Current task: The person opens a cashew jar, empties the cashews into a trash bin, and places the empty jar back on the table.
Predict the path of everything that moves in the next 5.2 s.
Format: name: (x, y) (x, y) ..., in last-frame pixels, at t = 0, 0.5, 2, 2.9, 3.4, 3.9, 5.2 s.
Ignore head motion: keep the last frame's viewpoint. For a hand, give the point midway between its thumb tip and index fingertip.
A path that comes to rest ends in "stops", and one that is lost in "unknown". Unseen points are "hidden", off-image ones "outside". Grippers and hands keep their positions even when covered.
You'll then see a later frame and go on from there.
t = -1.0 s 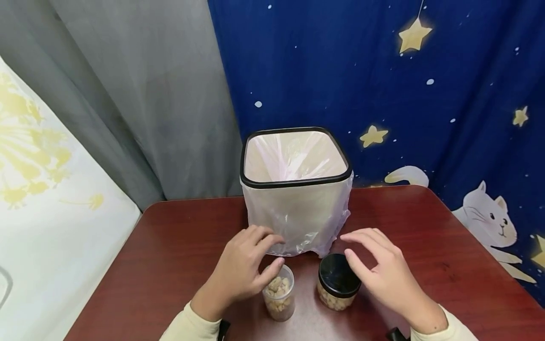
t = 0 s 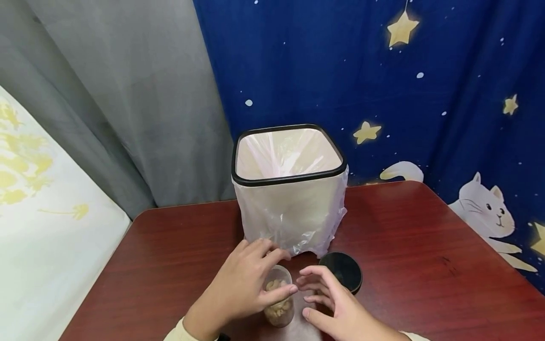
clear plastic cashew jar: (278, 307) (278, 307) (288, 313) (302, 324) (312, 324) (318, 323) (319, 323)
clear plastic jar lid: (277, 282) (277, 282) (285, 296) (296, 314) stops
left hand: (288, 275) (288, 287) (291, 305) (305, 313) (310, 313) (313, 318) (312, 312)
right hand: (297, 290) (293, 292) (290, 303) (292, 314) (294, 322) stops

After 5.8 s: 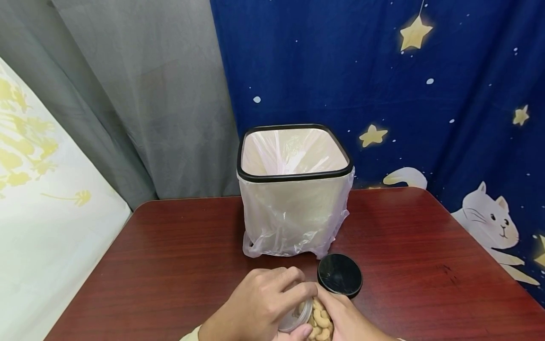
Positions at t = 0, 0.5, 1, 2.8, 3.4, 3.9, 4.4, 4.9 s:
clear plastic jar lid: (296, 314) (297, 313) (297, 312) (297, 307) (298, 304) (298, 302) (296, 312) (296, 313)

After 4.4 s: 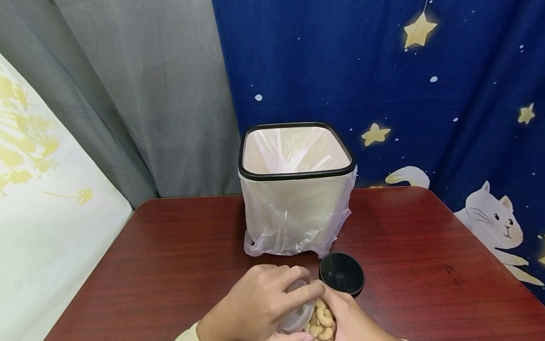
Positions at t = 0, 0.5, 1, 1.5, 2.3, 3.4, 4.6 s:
clear plastic jar lid: (298, 312) (298, 313) (297, 308) (296, 304) (299, 298) (293, 308) (297, 307)
left hand: (319, 314) (316, 310) (313, 304) (310, 299) (308, 291) (310, 307) (310, 304)
right hand: (295, 318) (295, 319) (293, 314) (292, 310) (292, 306) (291, 316) (294, 309)

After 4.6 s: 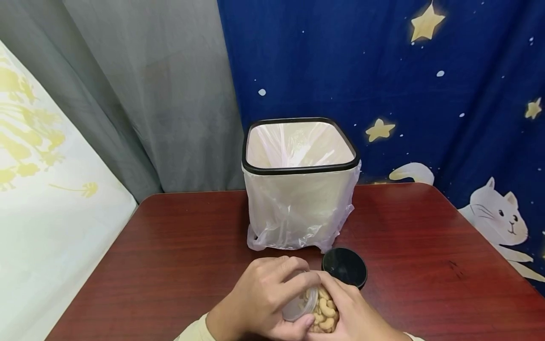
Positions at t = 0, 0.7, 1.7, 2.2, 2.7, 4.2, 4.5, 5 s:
clear plastic cashew jar: (324, 310) (324, 303) (323, 304) (323, 307) (324, 302) (324, 299) stops
clear plastic jar lid: (301, 300) (303, 286) (300, 291) (300, 297) (302, 291) (303, 285) stops
left hand: (313, 297) (311, 279) (321, 299) (315, 301) (313, 287) (310, 277) stops

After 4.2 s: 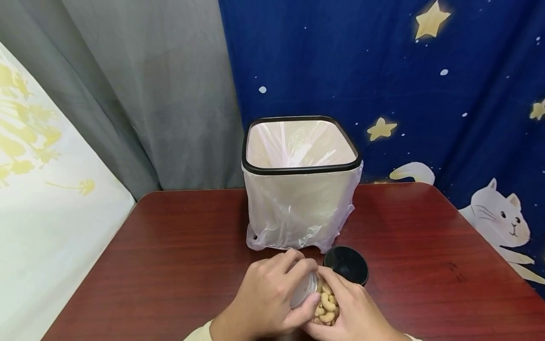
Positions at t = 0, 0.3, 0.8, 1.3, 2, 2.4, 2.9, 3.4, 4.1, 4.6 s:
clear plastic cashew jar: (324, 301) (324, 301) (324, 299) (323, 298) (312, 293) (315, 291) (318, 288) stops
clear plastic jar lid: (304, 288) (304, 288) (305, 286) (305, 283) (273, 249) (267, 243) (272, 245) (279, 252) (279, 258) (282, 268)
left hand: (311, 280) (311, 280) (311, 278) (308, 273) (275, 245) (268, 242) (276, 247) (280, 254) (282, 265) (285, 275)
right hand: (300, 296) (300, 297) (301, 294) (299, 294) (297, 294) (301, 291) (304, 288) stops

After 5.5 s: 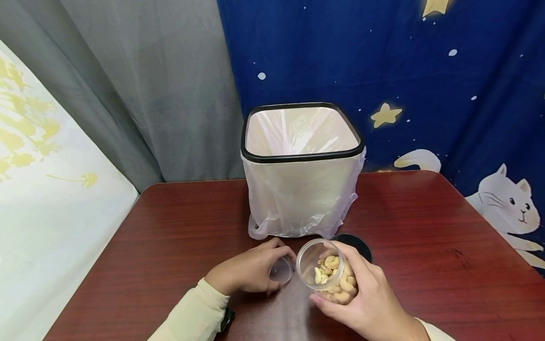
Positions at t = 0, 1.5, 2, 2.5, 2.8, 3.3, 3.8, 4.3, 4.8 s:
clear plastic cashew jar: (327, 272) (326, 271) (326, 272) (327, 271) (326, 272) (327, 270) (331, 269) (335, 266) (337, 255)
left hand: (283, 274) (286, 267) (287, 252) (283, 225) (274, 194) (257, 164) (256, 149) (258, 150) (260, 153)
right hand: (313, 272) (312, 271) (312, 271) (312, 273) (312, 272) (313, 270) (316, 268) (320, 267) (322, 255)

